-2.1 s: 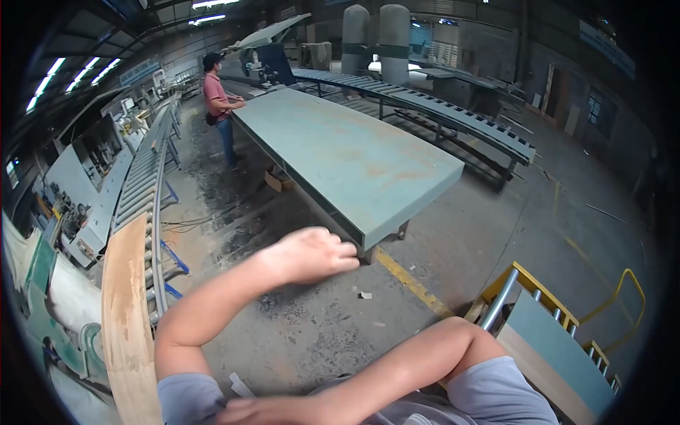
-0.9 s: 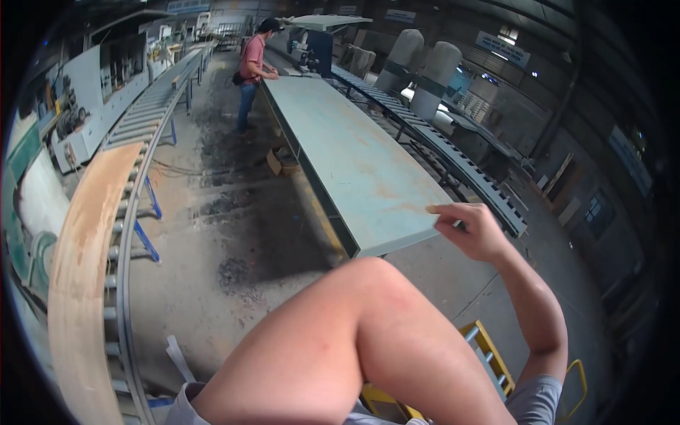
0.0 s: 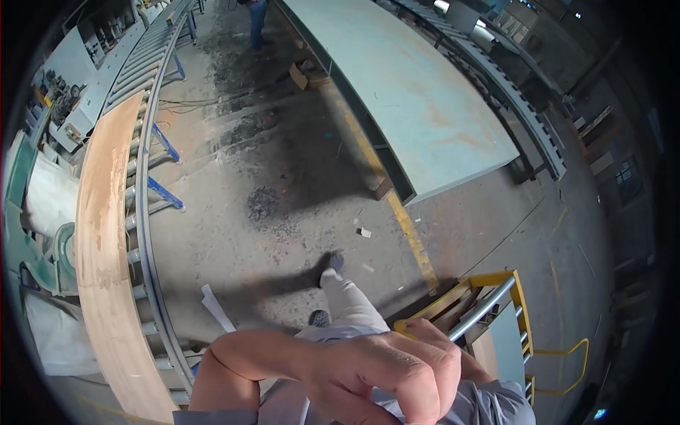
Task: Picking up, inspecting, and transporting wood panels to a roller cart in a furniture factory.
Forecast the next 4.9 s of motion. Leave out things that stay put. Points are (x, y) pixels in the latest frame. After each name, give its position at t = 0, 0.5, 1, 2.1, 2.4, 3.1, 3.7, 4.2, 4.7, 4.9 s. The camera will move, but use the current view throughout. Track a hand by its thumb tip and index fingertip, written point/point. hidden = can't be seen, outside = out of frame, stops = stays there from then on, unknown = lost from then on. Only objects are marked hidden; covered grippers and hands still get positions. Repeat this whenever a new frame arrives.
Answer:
left hand: outside (339, 72)/(366, 84) (216, 223)/(215, 224) (246, 103)/(244, 107) (264, 73)/(261, 74) (302, 19)/(295, 23) stops
right hand: (406, 330)/(408, 324) (374, 245)/(375, 244) (314, 141)/(316, 143) (326, 46)/(329, 43) (335, 49)/(339, 45) (354, 65)/(365, 64) (355, 71)/(366, 68) stops

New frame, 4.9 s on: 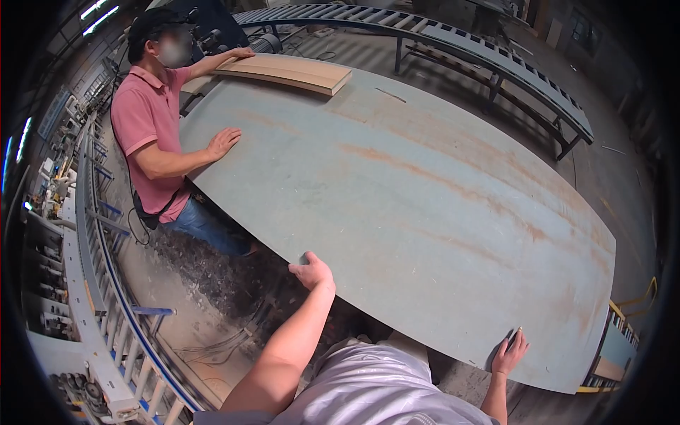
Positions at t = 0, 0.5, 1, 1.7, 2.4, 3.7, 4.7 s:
long light wood panel: (284, 72) (284, 72) (284, 72) (284, 72) (284, 72) (439, 88) (415, 101)
left hand: (307, 253)/(297, 264) (309, 252)/(298, 263) (307, 253)/(297, 265) (303, 257)/(290, 266) (295, 262)/(285, 269) (299, 260)/(288, 273) (298, 262)/(287, 275)

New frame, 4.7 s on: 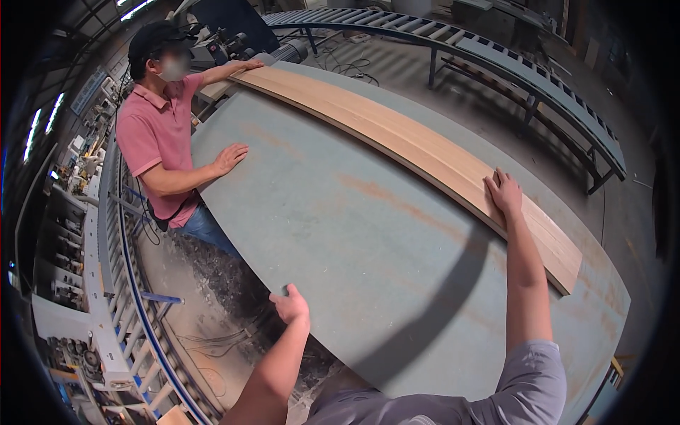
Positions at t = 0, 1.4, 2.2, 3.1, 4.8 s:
long light wood panel: (409, 141) (425, 300) (392, 296) (408, 307) (472, 338)
left hand: (288, 286)/(277, 296) (278, 288)/(277, 287) (309, 347)/(310, 346) (346, 406)/(343, 401) (329, 414)/(329, 410)
right hand: (489, 180)/(500, 169) (532, 310)/(545, 300) (525, 310)/(529, 301) (526, 329)/(537, 313) (581, 348)/(592, 342)

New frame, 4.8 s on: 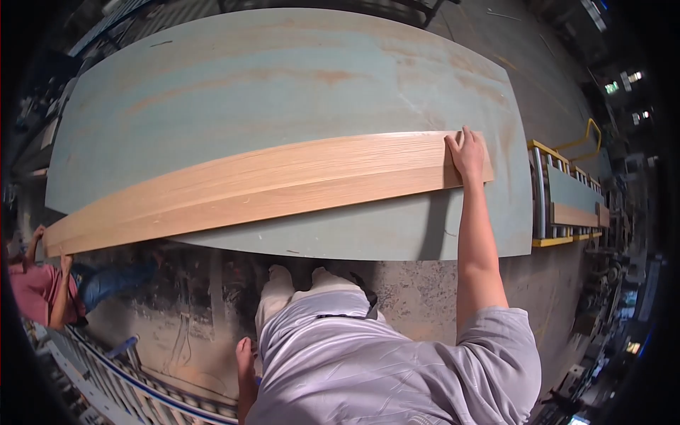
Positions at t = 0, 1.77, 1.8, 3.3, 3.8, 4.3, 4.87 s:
left hand: (248, 338)/(250, 335) (252, 324)/(251, 322) (252, 326)/(251, 324) (247, 384)/(246, 379) (162, 349)/(164, 346) (155, 360)/(157, 357) (81, 326)/(83, 325)
right hand: (450, 137)/(465, 126) (388, 140)/(389, 121) (381, 141)/(382, 122) (267, 280)/(267, 276) (199, 270)/(200, 270) (100, 275)/(102, 270) (110, 265)/(111, 264)

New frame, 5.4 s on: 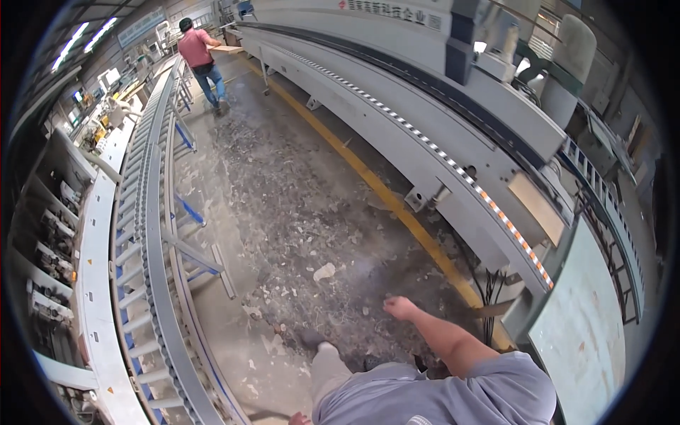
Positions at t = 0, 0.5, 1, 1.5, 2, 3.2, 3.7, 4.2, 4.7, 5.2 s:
left hand: (297, 402)/(295, 398) (224, 289)/(227, 293) (204, 216)/(206, 218) (198, 170)/(199, 174) (195, 124)/(196, 128) (189, 88)/(190, 90) (185, 88)/(186, 90) (187, 73)/(187, 75) (187, 74)/(188, 74) (189, 64)/(190, 64)
right hand: (385, 308)/(386, 304) (343, 276)/(348, 274) (276, 168)/(281, 171) (259, 133)/(262, 136) (249, 113)/(251, 114) (222, 75)/(224, 77) (213, 73)/(215, 74) (215, 69)/(216, 71) (209, 57)/(211, 58) (210, 63)/(210, 64)

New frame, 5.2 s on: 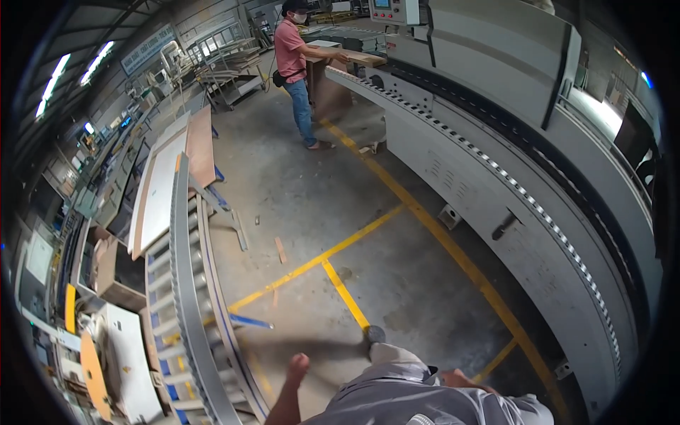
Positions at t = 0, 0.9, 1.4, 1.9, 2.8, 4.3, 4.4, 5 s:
left hand: (307, 360)/(307, 356) (237, 224)/(239, 225) (240, 196)/(243, 198) (236, 182)/(238, 183) (228, 131)/(229, 134) (264, 81)/(264, 84) (269, 74)/(269, 77) (284, 54)/(289, 51)
right hand: (440, 379)/(439, 375) (350, 245)/(349, 245) (313, 164)/(316, 169) (278, 128)/(281, 130) (243, 81)/(245, 83) (300, 51)/(303, 47) stops

